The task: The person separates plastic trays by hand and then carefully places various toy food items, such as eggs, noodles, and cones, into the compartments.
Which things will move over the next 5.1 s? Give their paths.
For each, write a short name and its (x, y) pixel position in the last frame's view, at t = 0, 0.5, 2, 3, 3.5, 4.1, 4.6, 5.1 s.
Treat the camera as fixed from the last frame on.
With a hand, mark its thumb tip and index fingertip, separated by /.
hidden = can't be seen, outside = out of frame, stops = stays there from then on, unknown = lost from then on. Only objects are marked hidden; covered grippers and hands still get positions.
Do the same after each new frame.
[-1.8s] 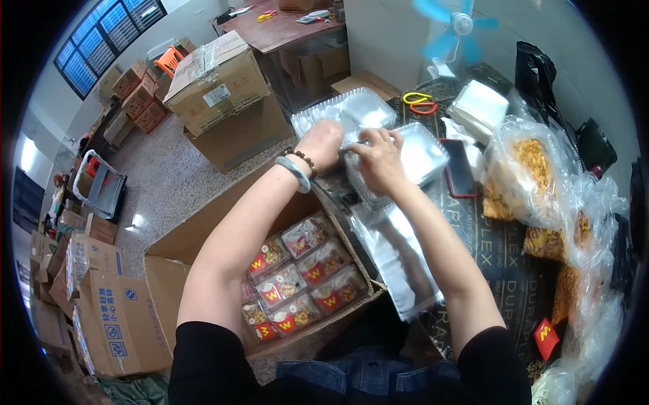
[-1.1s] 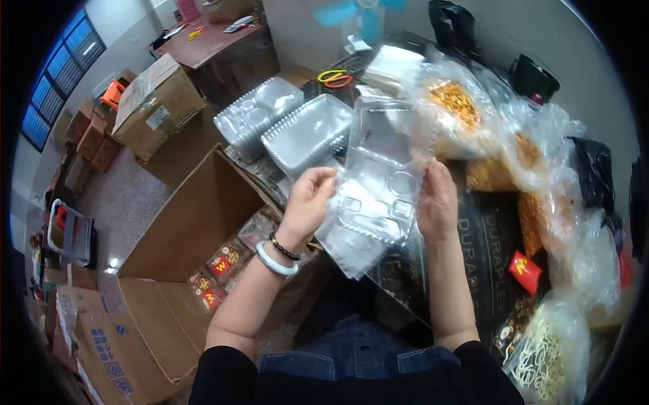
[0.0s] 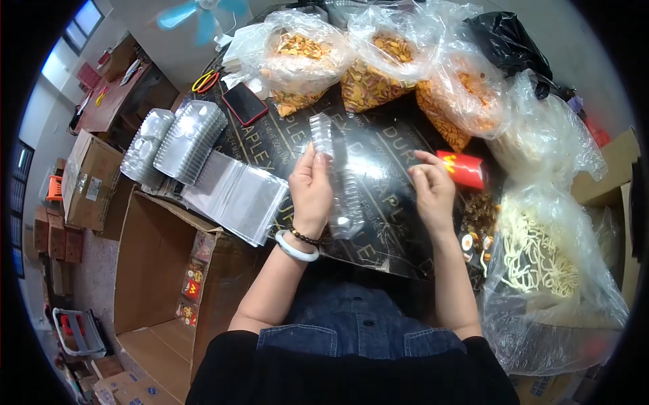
clear plastic compartment tray: (337, 177) (348, 190) (328, 190) (316, 199) (332, 208) (328, 209) (328, 173) (335, 180)
left hand: (324, 154)/(326, 139) (337, 165)/(340, 148) (315, 153)/(318, 145) (306, 184)/(313, 181) (311, 179)/(323, 178) (320, 178)/(321, 176) (280, 158)/(286, 158) (333, 176)/(330, 153)
right hand: (415, 169)/(410, 172) (352, 174)/(342, 169) (323, 191)/(323, 188) (317, 189)/(316, 156) (332, 188)/(331, 158) (318, 197)/(326, 159) (365, 158)/(380, 136) (335, 179)/(333, 168)

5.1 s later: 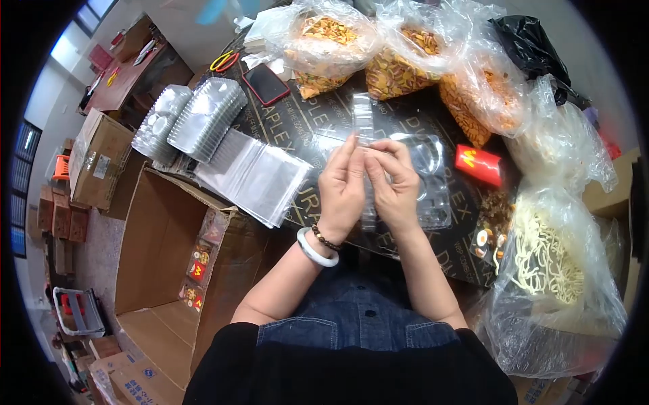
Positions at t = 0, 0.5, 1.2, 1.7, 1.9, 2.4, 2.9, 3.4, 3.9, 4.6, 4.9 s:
clear plastic compartment tray: (364, 162) (369, 172) (297, 154) (308, 178) (323, 196) (330, 195) (348, 200) stops
clear plastic compartment tray: hidden hidden (333, 128) (342, 126) (352, 126) stops
clear plastic compartment tray: (426, 182) (426, 182) (426, 182) (426, 182) (426, 182) (413, 192) (457, 206) (459, 207) (459, 211) (463, 212) (469, 219)
left hand: (362, 158)/(360, 134) (358, 152)/(364, 138) (276, 113)/(278, 99) (300, 157)/(308, 129) (329, 175)/(335, 148) (338, 147)/(334, 139) (445, 178)/(449, 155) (439, 175)/(442, 156) (439, 175)/(441, 155) (442, 175)/(441, 156) (451, 204)/(480, 192)
right hand: (364, 160)/(362, 149) (376, 155)/(364, 150) (351, 110)/(352, 114) (350, 101)/(351, 100) (403, 114)/(408, 110) (429, 177)/(436, 171) (451, 176)/(449, 166) (456, 175)/(442, 168) (456, 178)/(447, 159) (456, 185)/(452, 176) (463, 199)/(458, 193)

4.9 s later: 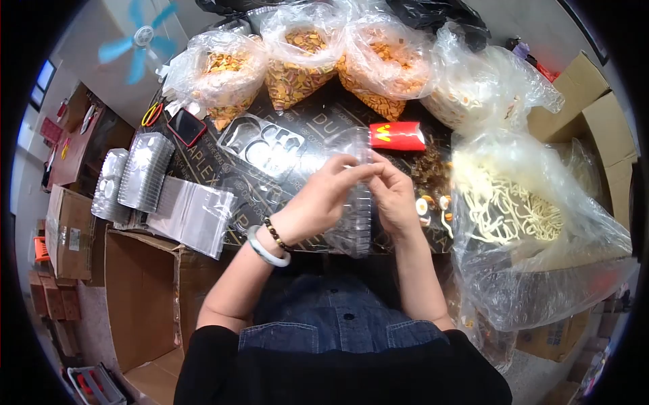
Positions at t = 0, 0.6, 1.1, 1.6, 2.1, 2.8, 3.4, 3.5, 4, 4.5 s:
clear plastic compartment tray: (253, 208) (253, 208) (253, 208) (246, 212) (233, 195) (252, 195) stops
clear plastic compartment tray: (352, 192) (401, 175) (430, 198) (346, 214) (328, 198) (337, 175) stops
clear plastic compartment tray: hidden (318, 209) (345, 149) (333, 125) stops
red toy fries cartons: (396, 136) (396, 136) (396, 136) (396, 136) (396, 136) (392, 130) (419, 124) stops
toy fried egg: (421, 206) (421, 206) (421, 206) (421, 206) (421, 206) (421, 206) (421, 206) (422, 206) (415, 186) (334, 112)
left hand: (349, 184)/(374, 162) (307, 155)/(319, 155) (318, 130)/(334, 116) (249, 216)/(251, 183) (238, 196)/(235, 171) (332, 223)/(337, 189) (388, 219)/(397, 204) (412, 219)/(419, 210) (411, 184)/(408, 181) (331, 109)/(332, 104)
right hand: (365, 175)/(358, 170) (433, 160)/(433, 162) (462, 179)/(462, 185) (351, 184)/(357, 186) (311, 192)/(308, 174) (404, 143)/(393, 125) (450, 191)/(448, 186) (449, 193)/(449, 188) (444, 209)/(447, 196) (442, 215)/(445, 209)

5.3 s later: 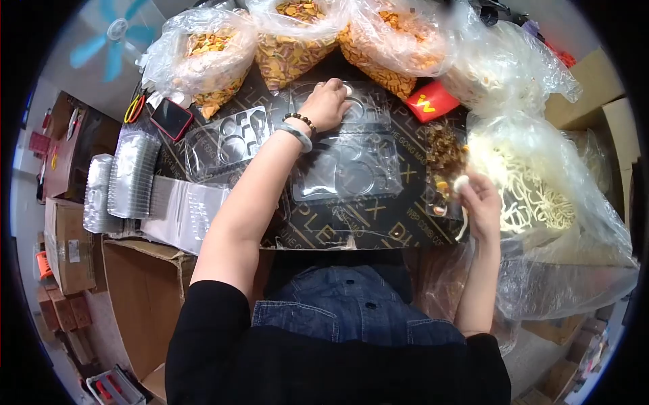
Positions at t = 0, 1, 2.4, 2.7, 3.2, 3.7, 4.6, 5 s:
toy fried egg: (461, 184) (352, 147) hidden hidden (357, 150) stops
toy fried egg: hidden hidden (287, 119) (253, 114) (245, 122) (241, 118) stops
toy fried egg: hidden hidden (278, 140) (233, 148) (233, 147) (230, 141) (246, 176) (246, 176)
left hand: (348, 104)/(347, 90) (350, 197)/(348, 177) (271, 137)/(284, 125) (227, 145)/(234, 145) (220, 150)/(224, 146) (216, 146)/(215, 145) (282, 194)/(281, 180) (433, 210)/(444, 197)
right hand: (461, 186)/(463, 173) (415, 93)/(416, 87) (279, 131)/(278, 128) (244, 120)/(247, 110) (239, 126)/(246, 119) (230, 118)/(236, 116) (283, 157)/(263, 152) (462, 187)/(456, 186)

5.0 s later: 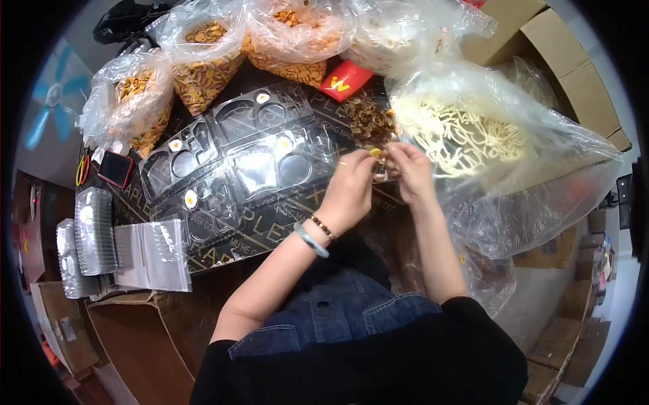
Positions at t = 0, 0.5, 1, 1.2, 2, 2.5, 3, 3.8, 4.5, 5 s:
small orange toy burger: hidden hidden (382, 124) (384, 126) (397, 106) (401, 124) (405, 128) (268, 87) (277, 89) hidden
small orange toy burger: hidden hidden hidden hidden hidden (386, 134) (346, 138) (169, 140) hidden hidden
left hand: (369, 176)/(374, 159) (354, 164)/(354, 158) (368, 152)/(368, 148) (364, 156)/(363, 149) (383, 143)/(379, 141) (379, 136)/(376, 137) (338, 134)/(342, 131) (169, 139)/(169, 137) (182, 137)/(184, 135) (184, 135)/(182, 130)
right hand: (392, 146)/(387, 147) (386, 142)/(389, 135) (392, 129)/(381, 120) (389, 129)/(384, 121) (400, 104)/(394, 106) (392, 127)/(394, 128) (394, 131)/(394, 132) (273, 90)/(275, 85) (279, 85)/(280, 82) (280, 94)/(278, 94)

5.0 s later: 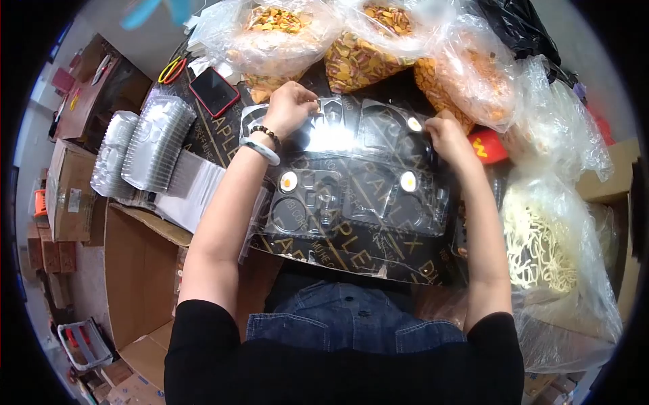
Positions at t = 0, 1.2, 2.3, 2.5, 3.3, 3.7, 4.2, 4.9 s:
small orange toy food pieces: hidden hidden hidden hidden (472, 54) (441, 175) (443, 180) (415, 180)
left hand: (315, 106)/(314, 99) (323, 119)/(322, 113) (314, 113)/(313, 111) (315, 117)/(314, 115) (316, 116)/(318, 106) (376, 210)/(382, 188) (415, 208)/(422, 191) (323, 247)/(321, 229)
right hand: (430, 128)/(427, 126) (355, 91)/(351, 103) (527, 212)/(521, 204) (546, 150)/(539, 141) (474, 50)/(477, 44) (423, 176)/(426, 167) (432, 182)/(439, 169) (391, 182)/(396, 172)

